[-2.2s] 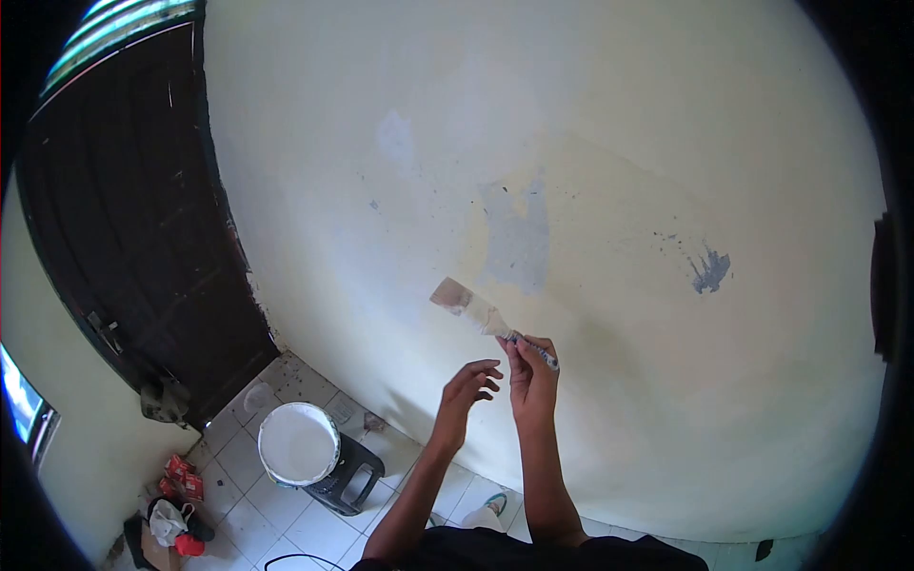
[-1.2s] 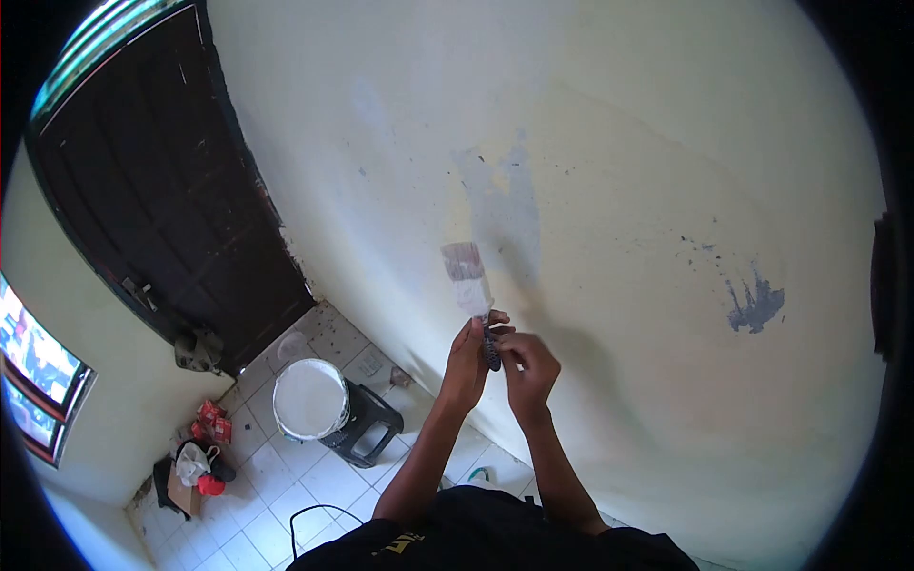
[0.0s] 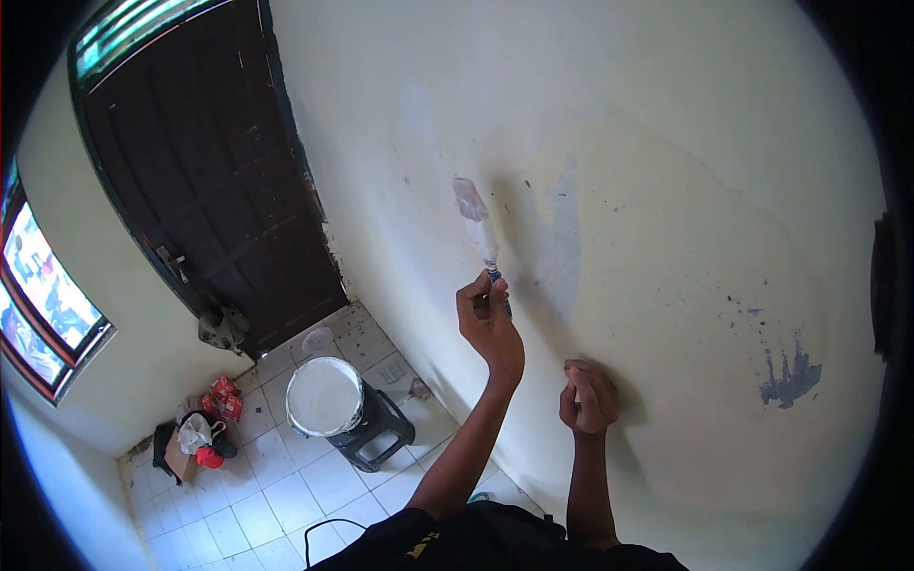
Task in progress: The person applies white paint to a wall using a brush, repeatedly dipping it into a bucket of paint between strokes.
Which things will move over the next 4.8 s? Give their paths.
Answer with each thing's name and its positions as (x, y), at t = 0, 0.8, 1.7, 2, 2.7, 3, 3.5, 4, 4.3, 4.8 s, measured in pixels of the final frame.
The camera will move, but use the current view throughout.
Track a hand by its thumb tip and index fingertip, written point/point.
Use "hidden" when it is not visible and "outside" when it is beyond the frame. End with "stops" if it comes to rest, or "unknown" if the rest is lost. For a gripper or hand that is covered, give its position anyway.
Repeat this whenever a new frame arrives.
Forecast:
paint-stained flat paintbrush: (484, 244) (516, 231) (470, 263) (495, 254) (498, 258) (474, 270) (491, 260) (476, 276) (492, 272) (511, 281)
left hand: (500, 284)/(491, 276) (533, 277)/(523, 269) (471, 304)/(474, 291) (501, 291)/(495, 280) (503, 291)/(495, 281) (494, 302)/(487, 301) (509, 285)/(500, 291) (487, 301)/(500, 296) (501, 295)/(521, 301) (531, 301)/(534, 310)
right hand: (578, 375)/(575, 369) (575, 376)/(576, 369) (476, 345)/(481, 339) (502, 342)/(507, 334) (508, 338)/(520, 322) (507, 349)/(513, 335) (536, 357)/(537, 352) (505, 350)/(502, 343) (534, 355)/(524, 358) (531, 365)/(521, 371)

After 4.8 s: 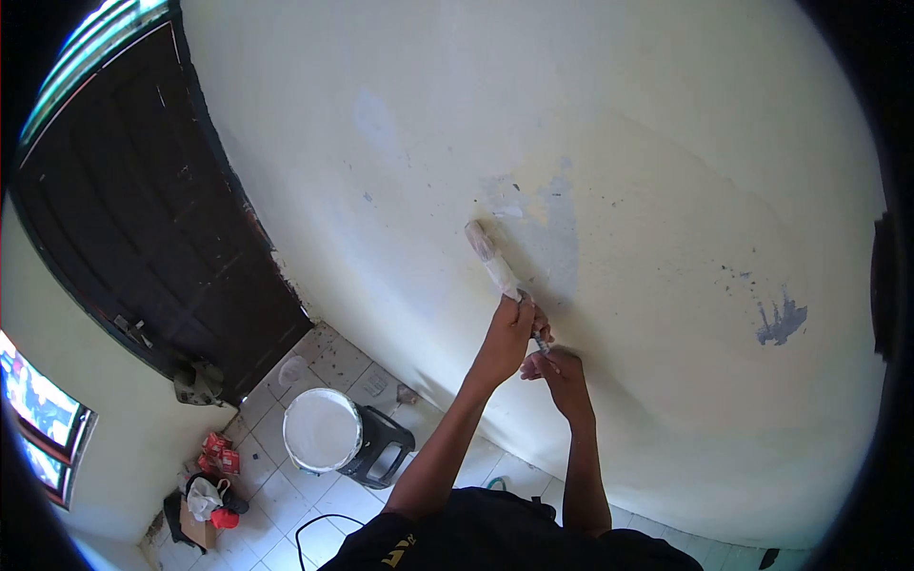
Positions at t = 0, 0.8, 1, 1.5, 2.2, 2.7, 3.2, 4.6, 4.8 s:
paint-stained flat paintbrush: (506, 283) (440, 338) (436, 334) (406, 157) (408, 157) (423, 242) (430, 304) (449, 321) (430, 351)
left hand: (530, 298)/(534, 306) (446, 345)/(480, 356) (421, 359)/(478, 376) (378, 364)/(393, 371) (377, 373)/(386, 379) (376, 373)/(382, 379) (375, 374)/(383, 380) (379, 357)/(385, 361) (371, 359)/(376, 362)
right hand: (537, 355)/(528, 363) (463, 375)/(448, 363) (449, 359)/(447, 346) (423, 206)/(407, 186) (414, 212)/(405, 196) (431, 260)/(420, 244) (432, 335)/(424, 332) (441, 349)/(439, 347) (437, 365)/(430, 358)

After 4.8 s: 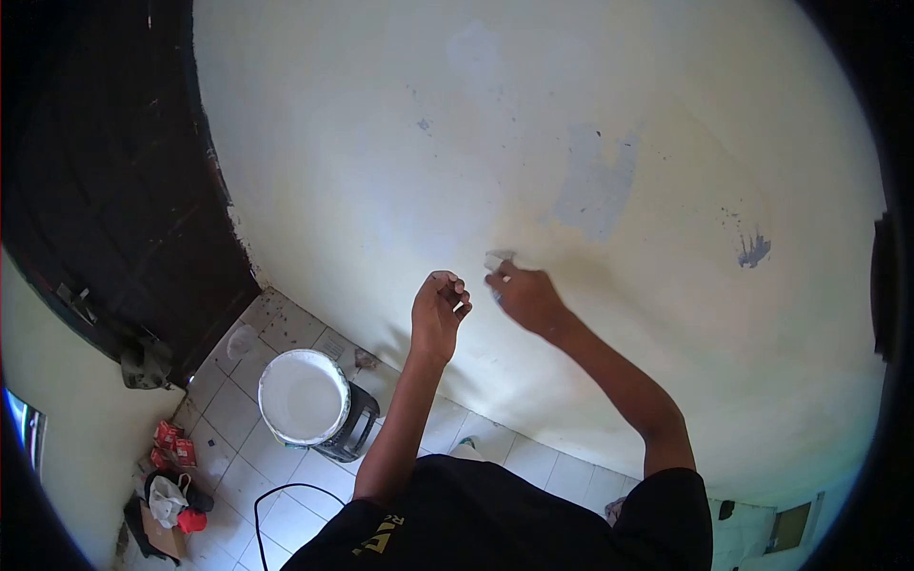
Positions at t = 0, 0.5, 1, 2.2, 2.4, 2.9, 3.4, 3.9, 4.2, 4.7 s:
paint-stained flat paintbrush: (497, 271) (566, 233) (541, 265) (554, 246) (559, 249) (549, 274) (580, 221) (539, 239) (518, 258) (592, 160)
left hand: (443, 279)/(450, 282) (435, 290)/(441, 293) (455, 297)/(460, 300) (505, 302)/(510, 305) (503, 316)/(509, 318) (506, 319)/(513, 321) (513, 317)/(517, 320) (477, 323)/(482, 326) (446, 325)/(451, 327) (435, 326)/(439, 330)
right hand: (503, 285)/(498, 277) (595, 255)/(601, 251) (562, 295)/(571, 293) (585, 258)/(587, 264) (584, 261)/(586, 266) (566, 287)/(570, 288) (584, 226)/(585, 217) (525, 274)/(528, 269) (526, 273)/(520, 265) (569, 208)/(570, 201)

